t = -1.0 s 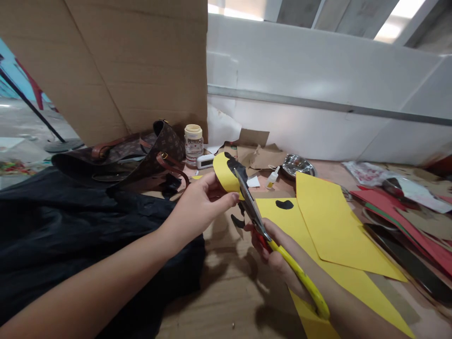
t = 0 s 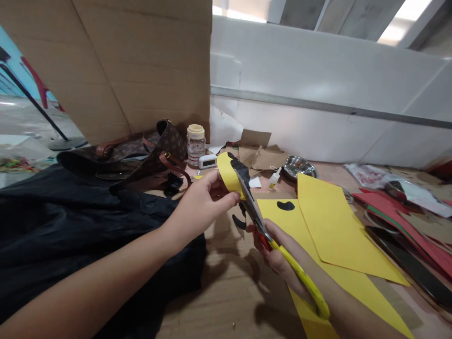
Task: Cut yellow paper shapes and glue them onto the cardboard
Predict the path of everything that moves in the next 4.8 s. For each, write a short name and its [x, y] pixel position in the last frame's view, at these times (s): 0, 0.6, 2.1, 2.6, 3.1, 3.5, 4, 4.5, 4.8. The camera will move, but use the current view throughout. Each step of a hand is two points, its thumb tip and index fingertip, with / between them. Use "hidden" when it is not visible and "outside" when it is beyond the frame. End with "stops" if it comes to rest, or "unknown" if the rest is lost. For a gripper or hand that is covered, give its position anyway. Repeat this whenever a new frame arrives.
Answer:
left hand: [244, 196]/[242, 180] [244, 195]/[241, 179] [245, 194]/[241, 178] [245, 192]/[241, 179] [242, 184]/[241, 179] stops

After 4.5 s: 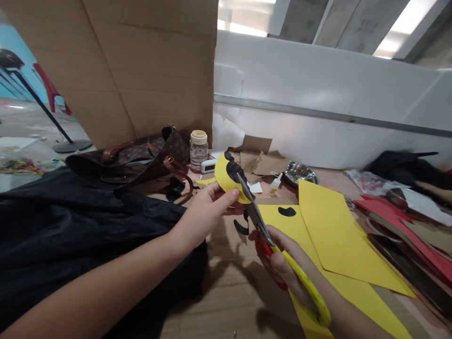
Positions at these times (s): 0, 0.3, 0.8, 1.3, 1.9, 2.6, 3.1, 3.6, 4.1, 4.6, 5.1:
left hand: [246, 190]/[244, 189] [246, 191]/[244, 190] [247, 192]/[245, 190] [248, 192]/[244, 191] [252, 197]/[249, 196] [245, 195]/[245, 192] [246, 198]/[248, 197] [247, 197]/[248, 197] [249, 197]/[251, 197] stops
right hand: [270, 253]/[251, 241] [269, 251]/[251, 240] [269, 251]/[251, 240] [273, 251]/[251, 239] [272, 250]/[252, 240] [278, 256]/[246, 234] [272, 257]/[247, 238] stops

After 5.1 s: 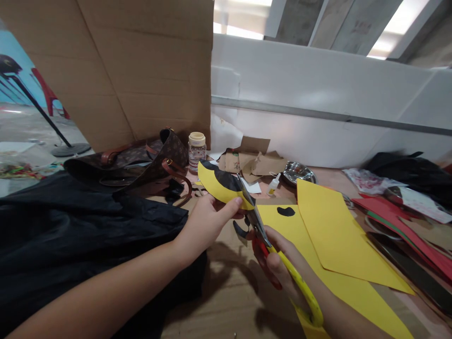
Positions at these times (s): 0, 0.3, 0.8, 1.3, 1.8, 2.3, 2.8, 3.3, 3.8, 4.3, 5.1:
curved yellow paper piece with black patches: [220, 186] [220, 185] [221, 185] [234, 177] [236, 183] stops
left hand: [248, 199]/[247, 196] [248, 199]/[247, 198] [248, 200]/[246, 197] [241, 189]/[232, 193] [239, 194]/[228, 201] stops

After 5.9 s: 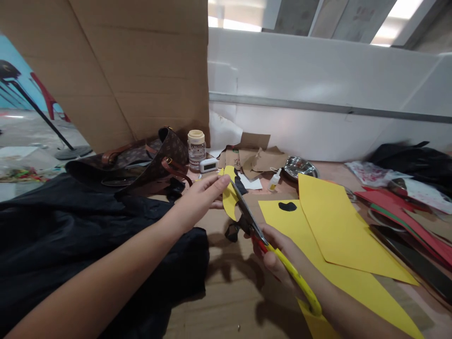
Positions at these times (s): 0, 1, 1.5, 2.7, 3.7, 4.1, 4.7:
curved yellow paper piece with black patches: [231, 193] [235, 182] [235, 180] [237, 183] [237, 181] stops
left hand: [233, 175]/[236, 185] [239, 187]/[233, 173] [245, 195]/[244, 194] [243, 194]/[241, 196] [243, 195]/[242, 197] [245, 195]/[246, 194] [247, 196]/[248, 192]
right hand: [263, 255]/[244, 240] [270, 250]/[244, 236] stops

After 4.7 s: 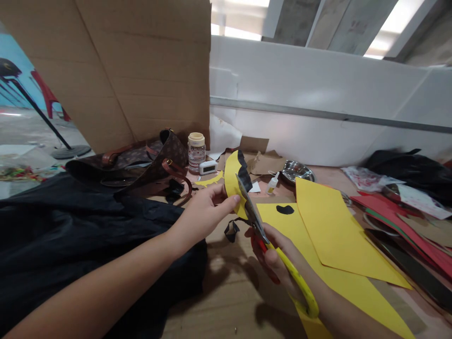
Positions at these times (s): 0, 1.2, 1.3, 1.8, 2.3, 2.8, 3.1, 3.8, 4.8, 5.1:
left hand: [246, 198]/[246, 194] [238, 191]/[238, 201] [239, 192]/[238, 202] [238, 193]/[237, 203] [235, 183]/[238, 196] [237, 188]/[240, 191] [238, 191]/[242, 190] [240, 191]/[243, 192] stops

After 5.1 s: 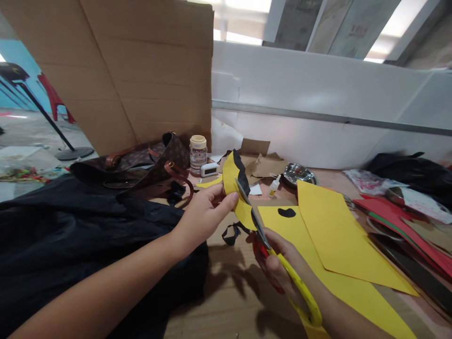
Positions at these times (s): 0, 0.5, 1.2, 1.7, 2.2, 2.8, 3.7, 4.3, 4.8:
curved yellow paper piece with black patches: [235, 187] [236, 190] [239, 194] [238, 194] [239, 196] [238, 198] stops
left hand: [242, 194]/[248, 194] [239, 192]/[243, 199] [239, 197]/[241, 205] [240, 198]/[241, 207] [242, 199]/[245, 207] [239, 191]/[241, 197] [239, 194]/[243, 199] [236, 196]/[235, 203] [238, 198]/[238, 201]
right hand: [266, 260]/[246, 244] [268, 257]/[245, 244] [268, 259]/[246, 243] [268, 256]/[248, 246] [269, 258]/[247, 247] [268, 258]/[245, 246] [268, 259]/[244, 243] [263, 248]/[244, 244] [267, 244]/[244, 243]

